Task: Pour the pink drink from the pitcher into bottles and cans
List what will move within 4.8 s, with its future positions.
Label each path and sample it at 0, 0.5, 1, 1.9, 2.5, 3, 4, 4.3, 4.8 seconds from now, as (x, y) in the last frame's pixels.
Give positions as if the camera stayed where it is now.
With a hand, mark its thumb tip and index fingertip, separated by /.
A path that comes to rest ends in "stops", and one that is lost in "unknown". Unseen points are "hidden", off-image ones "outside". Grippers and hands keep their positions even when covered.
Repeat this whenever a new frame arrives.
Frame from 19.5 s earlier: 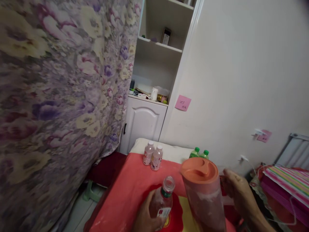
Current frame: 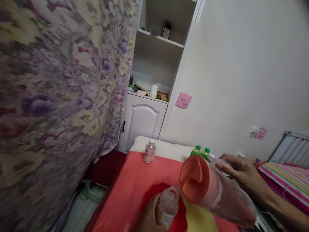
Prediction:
clear pitcher with orange lid: (216, 192) (218, 190) (221, 189) (224, 188) (225, 187) (225, 187) (227, 185) stops
right hand: (215, 163)/(220, 173) (217, 162)/(220, 170) (219, 160)/(223, 169) (222, 159)/(228, 169) (223, 158)/(228, 168) (223, 158)/(228, 168) (224, 156)/(230, 166) stops

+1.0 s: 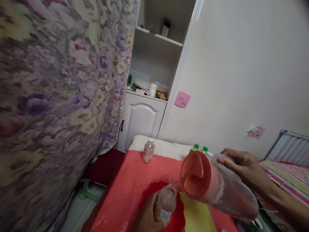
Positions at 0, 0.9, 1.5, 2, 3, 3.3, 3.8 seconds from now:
clear pitcher with orange lid: (217, 186) (220, 185) (221, 185) (221, 184) (223, 183) stops
right hand: (216, 159)/(220, 167) (219, 157)/(225, 166) (220, 156)/(225, 166) (220, 156)/(225, 165) (220, 155)/(227, 164) stops

